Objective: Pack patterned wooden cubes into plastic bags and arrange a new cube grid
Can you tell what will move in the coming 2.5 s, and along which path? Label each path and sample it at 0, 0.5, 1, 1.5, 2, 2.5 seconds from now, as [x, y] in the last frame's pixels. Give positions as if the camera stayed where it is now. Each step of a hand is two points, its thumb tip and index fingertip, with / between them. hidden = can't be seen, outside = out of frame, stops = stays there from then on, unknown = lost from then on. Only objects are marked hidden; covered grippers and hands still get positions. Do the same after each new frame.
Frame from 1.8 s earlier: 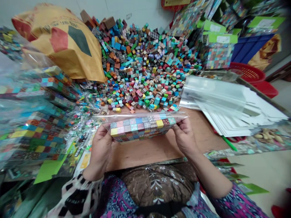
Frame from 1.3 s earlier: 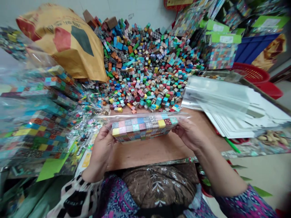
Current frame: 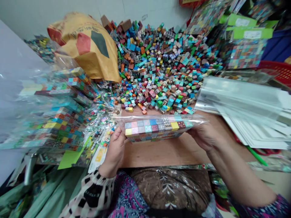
clear plastic bag: [156, 121] [158, 122] [157, 121] [155, 121] [155, 120] [157, 103]
left hand: [130, 128]/[130, 124] [130, 129]/[130, 126] [131, 131]/[130, 129] [132, 132]/[129, 129] [113, 111]/[130, 119] [125, 88]/[135, 85]
right hand: [181, 123]/[180, 119] [181, 122]/[184, 122] [181, 123]/[184, 121] [181, 124]/[185, 124] [181, 125]/[185, 123] [181, 124]/[183, 122]

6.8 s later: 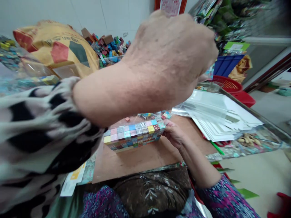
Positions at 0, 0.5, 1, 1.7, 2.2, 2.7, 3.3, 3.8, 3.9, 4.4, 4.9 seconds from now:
clear plastic bag: [136, 119] [141, 91] [140, 90] [141, 93] [139, 92] stops
left hand: [197, 53]/[164, 72] [95, 128]/[90, 130] [111, 138]/[112, 137] [116, 138]/[112, 133] [115, 139]/[112, 134] [113, 136]/[111, 134] [111, 138]/[110, 136] [113, 142]/[112, 139] [113, 141]/[113, 138] [110, 138]/[111, 138] [114, 139]/[112, 136]
right hand: [158, 127]/[161, 127] [159, 126]/[159, 125] [158, 126]/[159, 124] [159, 120]/[158, 123] [157, 121]/[158, 119] stops

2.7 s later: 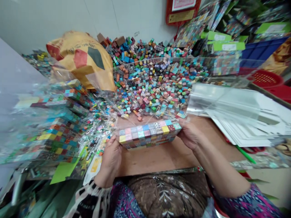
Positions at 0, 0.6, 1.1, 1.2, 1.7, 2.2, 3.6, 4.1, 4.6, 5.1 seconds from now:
clear plastic bag: [152, 94] [152, 94] [152, 92] [152, 92] [152, 93] [152, 92] [151, 99] [152, 103] stops
left hand: [126, 134]/[125, 132] [125, 136]/[123, 134] [127, 140]/[125, 137] [127, 139]/[126, 136] [124, 137]/[125, 136] [127, 138]/[126, 134] [126, 137]/[124, 135] [127, 140]/[126, 134] stops
right hand: [172, 118]/[171, 119] [172, 118]/[172, 118] [171, 118]/[171, 118] [171, 118]/[171, 118] [171, 119]/[171, 119] [171, 119]/[172, 119] [171, 119]/[173, 122] [170, 124]/[169, 122] [170, 122]/[171, 124] [171, 121]/[172, 124]

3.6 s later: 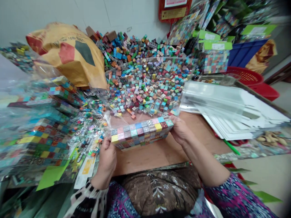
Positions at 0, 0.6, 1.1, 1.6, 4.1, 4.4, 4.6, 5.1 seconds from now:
clear plastic bag: [144, 97] [144, 101] [145, 102] [145, 102] [142, 116] [143, 116] stops
right hand: [163, 117]/[165, 120] [163, 121]/[162, 120] [163, 120]/[164, 122] [163, 119]/[164, 122] [163, 126]/[163, 126] [164, 124]/[167, 128] [162, 124]/[162, 125] [161, 124]/[159, 122]

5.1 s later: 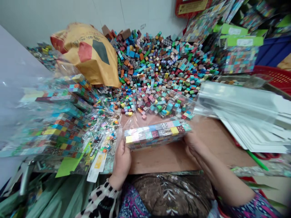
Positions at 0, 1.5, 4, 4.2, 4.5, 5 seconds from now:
clear plastic bag: [158, 116] [156, 119] [152, 123] stops
right hand: [175, 126]/[172, 124] [172, 123]/[169, 122] [170, 148]/[168, 132] stops

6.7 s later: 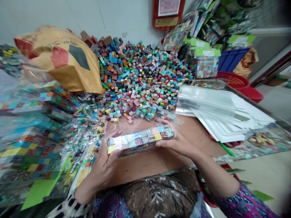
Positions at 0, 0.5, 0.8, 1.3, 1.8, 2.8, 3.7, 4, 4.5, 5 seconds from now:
block of patterned cubes: [141, 140] [143, 141] [143, 141] [143, 141] [142, 140] [140, 140] [143, 141] [144, 140] [147, 141] [147, 140]
clear plastic bag: [141, 125] [143, 126] [143, 126] [144, 127] [143, 125] [140, 125] [142, 124] [142, 124] [136, 129] [140, 132]
left hand: [118, 147]/[117, 134] [109, 145]/[115, 136] [110, 140]/[108, 138] [107, 143]/[108, 142] [118, 150]/[114, 139] [125, 153]/[120, 144] [127, 155]/[125, 147] [127, 155]/[124, 145] [127, 156]/[126, 144] [127, 156]/[125, 143]
right hand: [156, 145]/[155, 126] [158, 145]/[159, 130] [158, 144]/[159, 130] [159, 145]/[159, 131] [159, 146]/[159, 130] [156, 146]/[155, 135] [165, 101]/[161, 106] [106, 108]/[117, 102] [92, 127]/[109, 128] [96, 118]/[99, 123]

